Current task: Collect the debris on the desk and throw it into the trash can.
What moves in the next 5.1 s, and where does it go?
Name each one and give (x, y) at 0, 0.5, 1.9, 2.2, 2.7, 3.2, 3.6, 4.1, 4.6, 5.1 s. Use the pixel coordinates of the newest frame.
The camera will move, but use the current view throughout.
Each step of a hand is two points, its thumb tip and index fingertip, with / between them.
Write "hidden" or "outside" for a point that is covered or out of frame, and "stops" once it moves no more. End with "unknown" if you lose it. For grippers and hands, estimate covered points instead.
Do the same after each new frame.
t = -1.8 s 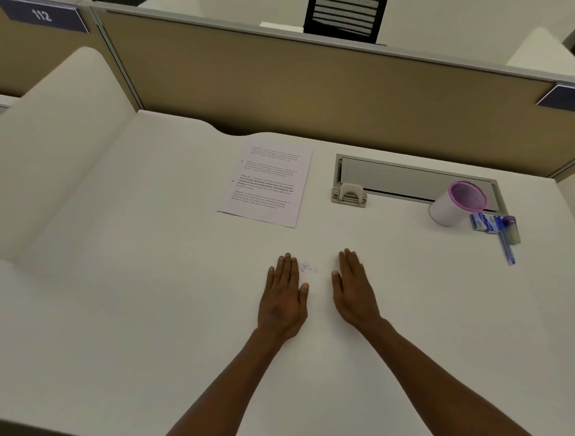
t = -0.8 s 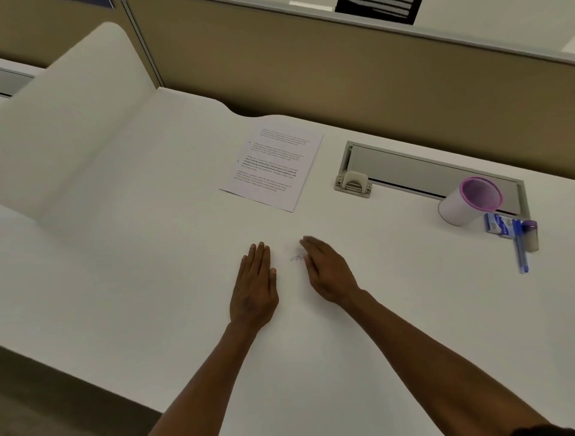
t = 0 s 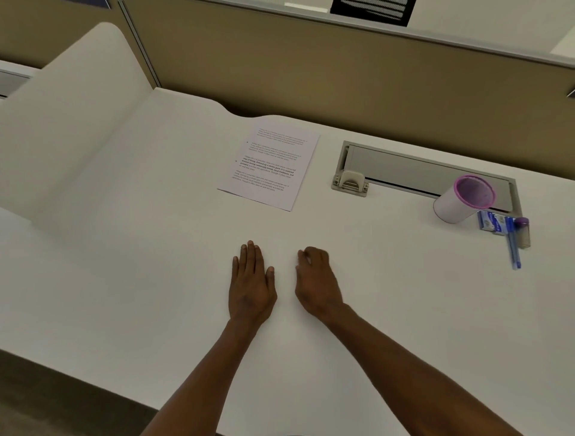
left hand: (267, 268)/(253, 246) (274, 270)/(264, 246) (387, 284)/(379, 255) (387, 284)/(380, 255) (387, 284)/(379, 255) (388, 284)/(381, 253) (386, 283)/(381, 253) (384, 281)/(382, 254) (343, 262)/(337, 241) (274, 267)/(244, 244)
right hand: (301, 270)/(302, 257) (306, 265)/(299, 264) (491, 179)/(485, 179) (473, 192)/(479, 182) (479, 186)/(477, 183) (491, 181)/(482, 180) (475, 179)/(475, 181) (480, 181)/(477, 181) (443, 189)/(437, 191) (327, 271)/(348, 243)

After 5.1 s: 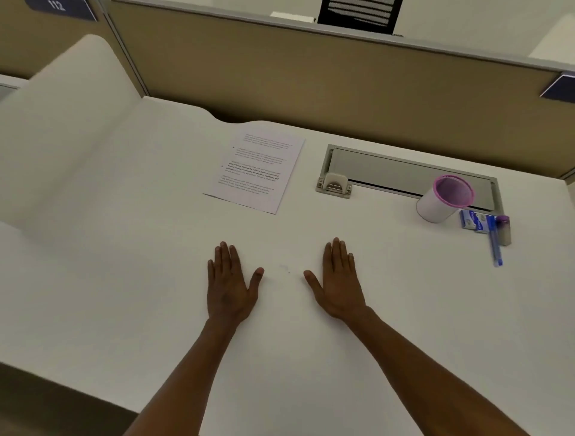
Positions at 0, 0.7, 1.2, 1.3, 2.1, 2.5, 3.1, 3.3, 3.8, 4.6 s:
left hand: (257, 269)/(228, 246) (225, 258)/(209, 238) (242, 271)/(221, 248) (248, 272)/(227, 249) (246, 272)/(228, 250) (247, 272)/(229, 250) (246, 272)/(228, 250) (246, 272)/(228, 249) (247, 272)/(229, 249) (337, 275)/(329, 244)
right hand: (309, 271)/(331, 244) (275, 280)/(279, 252) (272, 283)/(268, 260) (293, 269)/(293, 249) (277, 282)/(278, 258) (319, 279)/(311, 261) (286, 274)/(285, 277) (295, 278)/(289, 280) (289, 282)/(283, 283) (422, 203)/(421, 199)

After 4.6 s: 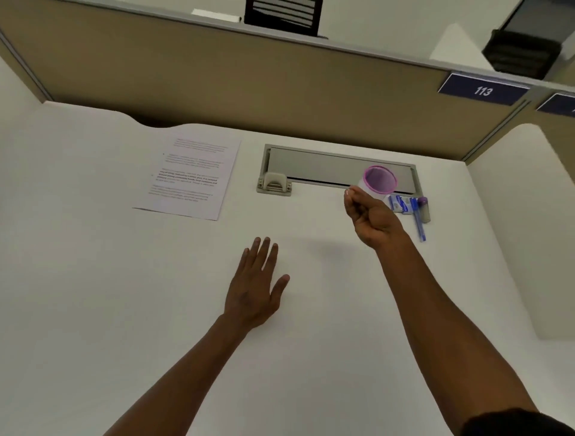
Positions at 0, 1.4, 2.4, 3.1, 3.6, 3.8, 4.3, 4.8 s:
small paper scraps: hidden (380, 180) hidden hidden (229, 291) (229, 291) (227, 293) hidden
left hand: (283, 273)/(272, 244) (310, 273)/(297, 245) (229, 272)/(221, 256) (188, 294)/(172, 273) stops
right hand: (351, 194)/(350, 190) (381, 178)/(377, 174) (318, 222)/(314, 220) (230, 306)/(232, 272) (244, 290)/(243, 272) (233, 296)/(233, 284) (227, 291)/(228, 290) (245, 266)/(241, 271)

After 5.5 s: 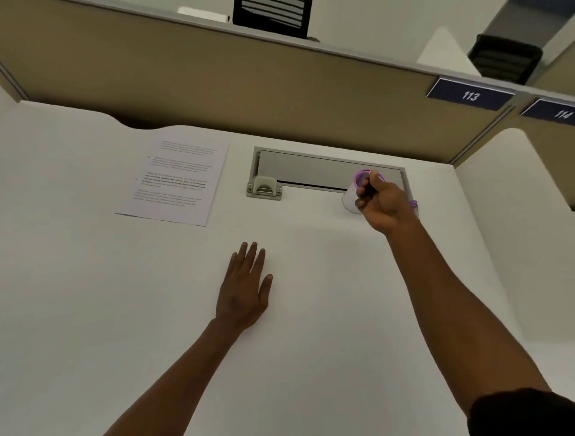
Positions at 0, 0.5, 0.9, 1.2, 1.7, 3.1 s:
left hand: (266, 274)/(260, 249) (282, 277)/(273, 253) (279, 278)/(270, 254) (271, 279)/(262, 256) (232, 286)/(218, 264) (80, 409)/(40, 399)
right hand: (369, 174)/(366, 179) (378, 177)/(373, 178) (377, 173)/(374, 176) (376, 176)/(373, 177) (355, 177)/(353, 180) (201, 331)/(204, 295)

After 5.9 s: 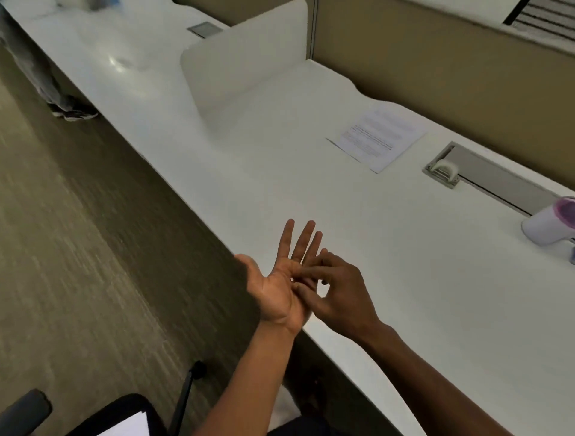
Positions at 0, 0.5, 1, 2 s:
right hand: (295, 284)/(290, 270) (380, 225)/(376, 219) (526, 205)/(524, 204) (572, 196)/outside

